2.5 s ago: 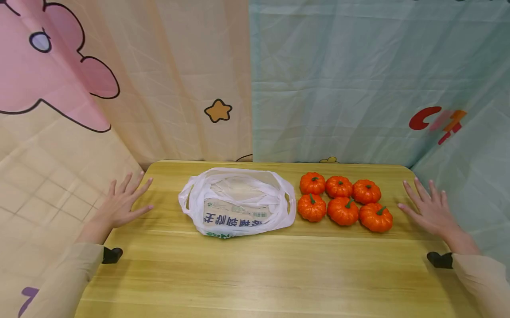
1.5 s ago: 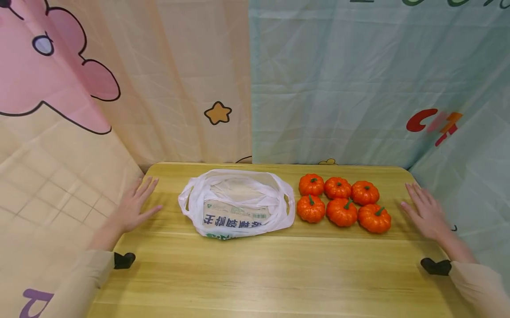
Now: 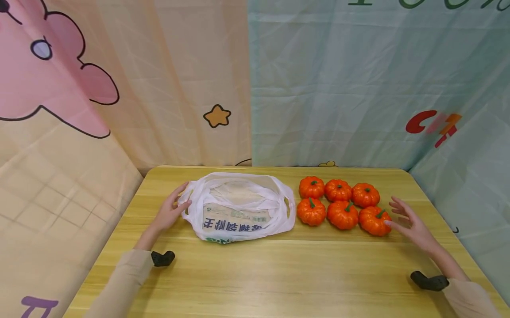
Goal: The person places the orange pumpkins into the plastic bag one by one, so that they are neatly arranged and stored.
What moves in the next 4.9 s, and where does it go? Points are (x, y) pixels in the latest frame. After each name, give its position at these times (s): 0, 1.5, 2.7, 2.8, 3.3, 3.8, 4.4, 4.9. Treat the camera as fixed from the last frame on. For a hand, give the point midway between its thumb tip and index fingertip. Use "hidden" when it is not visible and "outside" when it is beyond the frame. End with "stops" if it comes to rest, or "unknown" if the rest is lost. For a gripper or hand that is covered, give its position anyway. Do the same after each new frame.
small orange pumpkin: (375, 221) (375, 221) (377, 219) (379, 218) (382, 215) (382, 209) (377, 201) (362, 197)
right hand: (391, 210) (379, 220) (380, 217) (381, 216) (384, 212) (384, 208) (378, 199) (363, 195)

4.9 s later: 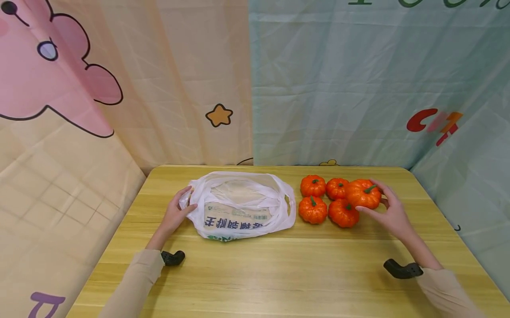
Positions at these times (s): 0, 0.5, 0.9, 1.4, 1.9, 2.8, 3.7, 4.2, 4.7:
small orange pumpkin: (363, 195) (343, 193) (321, 192) (296, 193) (270, 194) (236, 193) (221, 188) stops
right hand: (364, 193) (343, 190) (322, 190) (295, 192) (268, 193) (232, 192) (216, 187) stops

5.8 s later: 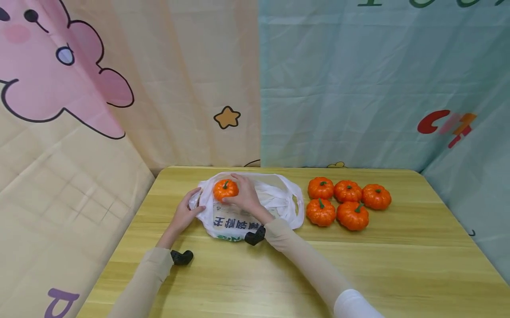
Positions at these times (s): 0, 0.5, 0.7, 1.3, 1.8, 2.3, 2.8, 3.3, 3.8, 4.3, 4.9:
right hand: (224, 187) (235, 186) (241, 186) (261, 186) (281, 188) (305, 192) (334, 194) (357, 197) (374, 196) (386, 197) (382, 195)

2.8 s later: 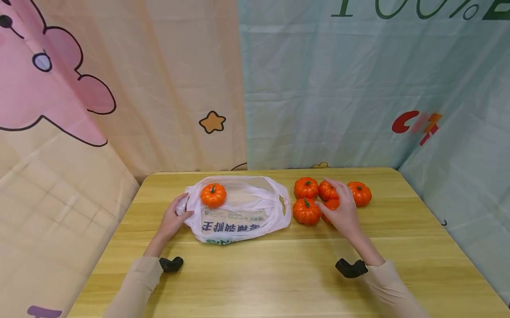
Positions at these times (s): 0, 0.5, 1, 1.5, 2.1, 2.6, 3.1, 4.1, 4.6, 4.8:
right hand: (319, 192) (340, 194) (355, 192) (366, 193) (363, 191) (361, 194) (361, 193) (364, 195) (362, 197) (359, 195)

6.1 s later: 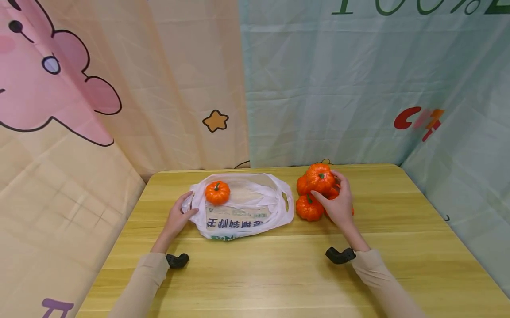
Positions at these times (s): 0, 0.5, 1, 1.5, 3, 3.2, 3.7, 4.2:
small orange pumpkin: (320, 178) (295, 185) (274, 186) (258, 189) (242, 190) stops
right hand: (322, 182) (298, 188) (276, 189) (258, 190) (241, 190) stops

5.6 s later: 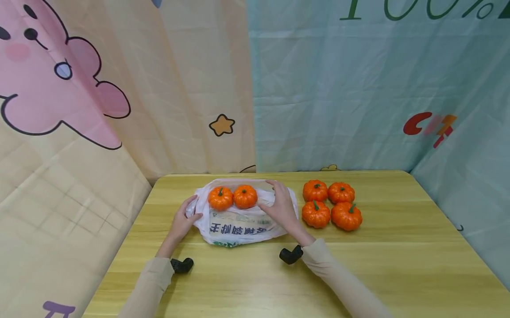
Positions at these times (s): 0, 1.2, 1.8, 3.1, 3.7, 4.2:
right hand: (260, 193) (311, 190) (339, 195) (346, 209) stops

